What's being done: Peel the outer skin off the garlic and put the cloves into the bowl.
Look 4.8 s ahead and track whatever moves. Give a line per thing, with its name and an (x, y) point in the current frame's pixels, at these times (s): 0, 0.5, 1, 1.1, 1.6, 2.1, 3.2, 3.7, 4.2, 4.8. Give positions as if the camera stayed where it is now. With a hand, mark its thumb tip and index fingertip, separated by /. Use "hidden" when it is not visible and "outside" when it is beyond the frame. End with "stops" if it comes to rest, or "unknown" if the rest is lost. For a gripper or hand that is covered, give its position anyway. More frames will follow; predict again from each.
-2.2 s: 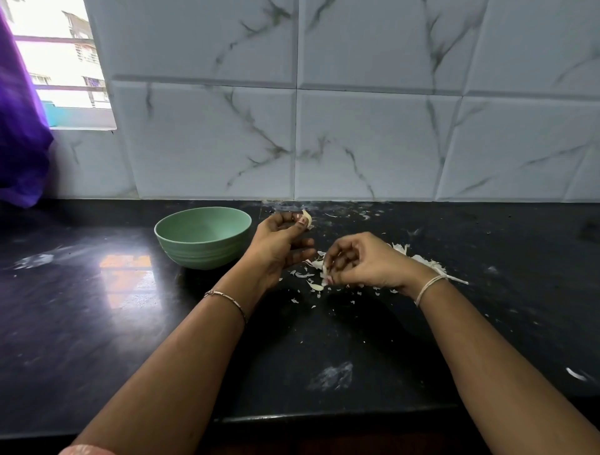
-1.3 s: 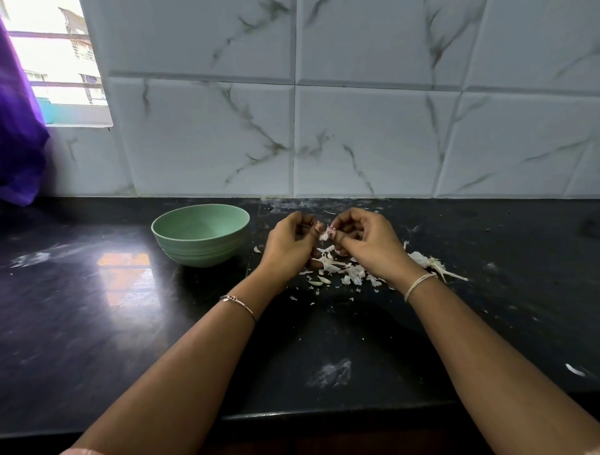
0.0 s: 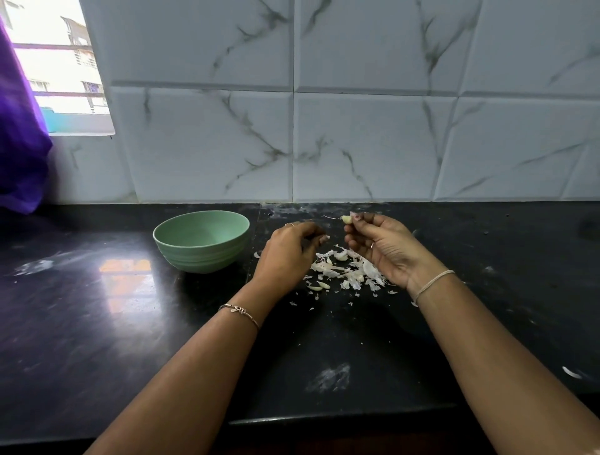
small garlic clove: (347, 220) (363, 224) (352, 219) (352, 220) (351, 226) (354, 226) (353, 222) (349, 219) (358, 217) (363, 217)
left hand: (325, 237)/(324, 237) (349, 235)/(356, 226) (348, 223)/(347, 220) (349, 224)/(350, 220) (356, 226)/(349, 225) (351, 220)/(348, 223) (347, 226)/(349, 228) (346, 221)/(345, 220) (351, 230)/(351, 221) (360, 235)/(348, 225)
right hand: (352, 220)/(349, 220) (371, 230)/(370, 222) (372, 226)/(370, 219) (376, 218)/(368, 219) (360, 228)/(355, 220) (355, 226)/(358, 224) (358, 228)/(357, 218) (354, 222)/(358, 216) (365, 215)/(365, 215) (365, 223)/(365, 222)

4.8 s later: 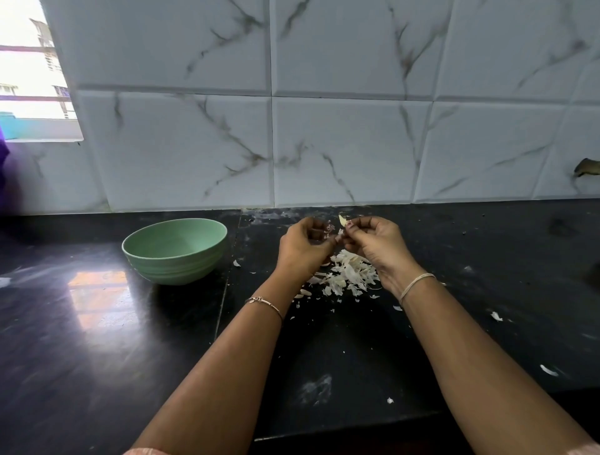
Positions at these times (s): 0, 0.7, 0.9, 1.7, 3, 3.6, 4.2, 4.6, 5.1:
small garlic clove: (343, 221) (339, 227) (341, 232) (330, 232) hidden hidden hidden hidden hidden
left hand: (341, 240)/(328, 229) (328, 242)/(326, 234) (336, 228)/(330, 231) (309, 225)/(316, 236) (255, 266)/(257, 258) (279, 274)/(273, 264) (280, 285)/(282, 282) (298, 293)/(291, 287) (280, 275)/(279, 272)
right hand: (345, 227)/(346, 226) (340, 236)/(346, 228) (337, 236)/(347, 228) (333, 236)/(331, 226) (186, 232)/(188, 232) (301, 262)/(305, 255) (305, 292)/(302, 290) (312, 266)/(302, 261) (313, 286)/(309, 275)

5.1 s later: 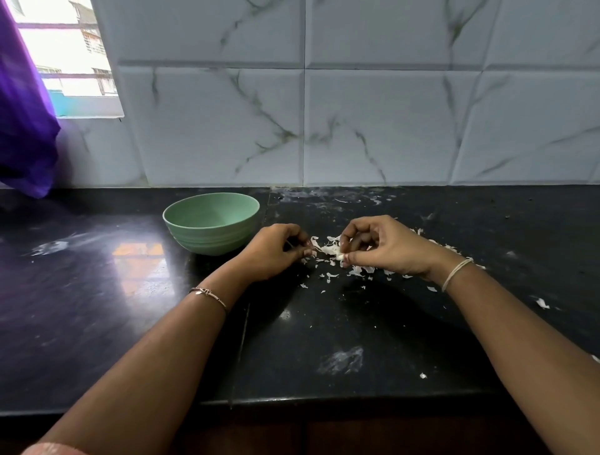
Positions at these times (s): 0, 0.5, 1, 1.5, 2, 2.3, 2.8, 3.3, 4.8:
small garlic clove: hidden hidden hidden (349, 216) (364, 207) (365, 208) (370, 211) (369, 208) (363, 213)
left hand: (310, 251)/(310, 248) (310, 233)/(302, 252) (301, 238)/(297, 239) (349, 230)/(342, 214) (363, 206)/(355, 205) (360, 207)/(356, 211) (366, 230)/(366, 225) (357, 208)/(351, 208) (358, 209)/(361, 215)
right hand: (344, 262)/(340, 251) (346, 254)/(339, 249) (336, 243)/(328, 247) (348, 215)/(345, 216) (368, 209)/(363, 208) (370, 209)/(364, 209) (376, 210)/(374, 211) (373, 210)/(373, 209) (365, 213)/(367, 216)

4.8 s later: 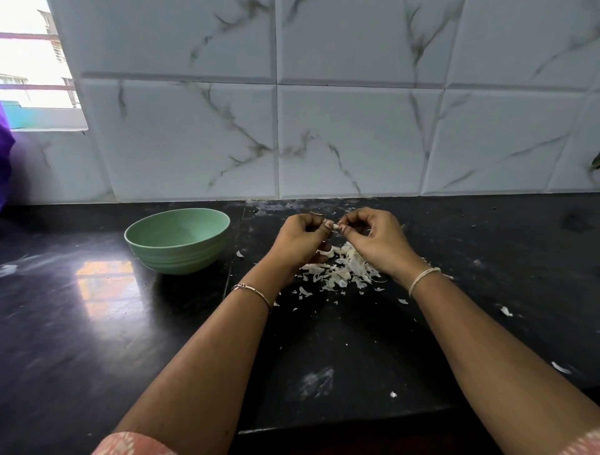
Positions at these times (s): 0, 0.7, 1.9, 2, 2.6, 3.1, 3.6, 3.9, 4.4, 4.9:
small garlic clove: (335, 227) (333, 228) (343, 218) (332, 216) hidden hidden hidden hidden hidden hidden
left hand: (330, 223)/(333, 229) (332, 223)/(332, 228) (312, 234)/(310, 235) (296, 250)/(295, 247) (255, 249)/(259, 249) (276, 250)/(268, 250) (261, 228)/(261, 249) (273, 240)/(268, 250) (289, 249)/(286, 259) (284, 262)/(282, 256)
right hand: (337, 226)/(338, 230) (353, 223)/(349, 218) (345, 226)/(346, 218) (335, 223)/(339, 217) (199, 227)/(197, 225) (237, 190)/(236, 205) (281, 270)/(277, 262) (285, 270)/(282, 270) (306, 252)/(295, 240) (312, 274)/(309, 266)

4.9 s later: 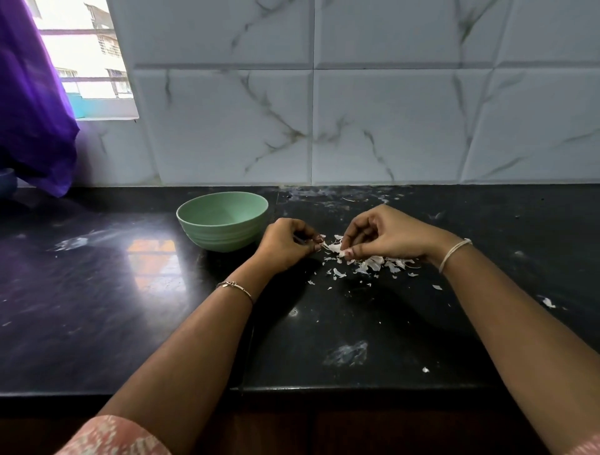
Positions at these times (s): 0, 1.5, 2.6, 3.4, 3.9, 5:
left hand: (318, 245)/(317, 239) (338, 224)/(332, 219) (335, 223)/(335, 218) (341, 227)/(336, 225) (337, 225)/(338, 221) (342, 236)/(343, 223)
right hand: (347, 256)/(343, 249) (340, 215)/(336, 221) (339, 218)/(340, 223) (343, 217)/(340, 219) (362, 211)/(360, 210) (344, 231)/(343, 232)

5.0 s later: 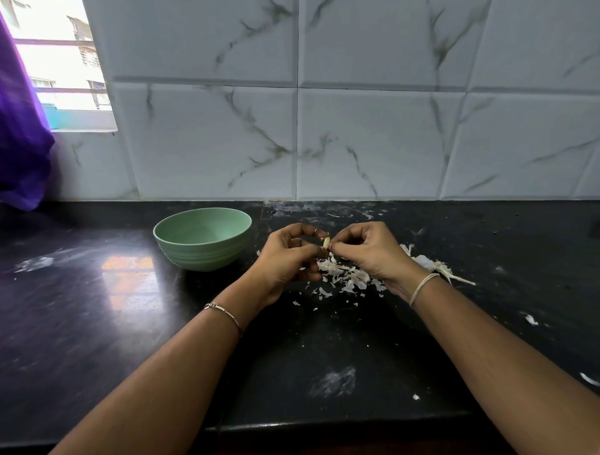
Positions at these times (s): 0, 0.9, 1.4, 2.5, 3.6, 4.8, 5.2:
small garlic clove: (326, 243) (323, 242) (325, 240) (358, 209) (351, 220) hidden hidden
left hand: (327, 254)/(328, 240) (318, 247)/(314, 238) (324, 247)/(311, 230) (325, 241)/(328, 238) (318, 246)/(319, 243) (289, 246)/(292, 236) (319, 264)/(318, 255)
right hand: (330, 248)/(328, 249) (323, 244)/(321, 239) (328, 240)/(324, 241) (359, 213)/(359, 208) (351, 222)/(353, 216) (342, 252)/(334, 253) (331, 261)/(331, 259)

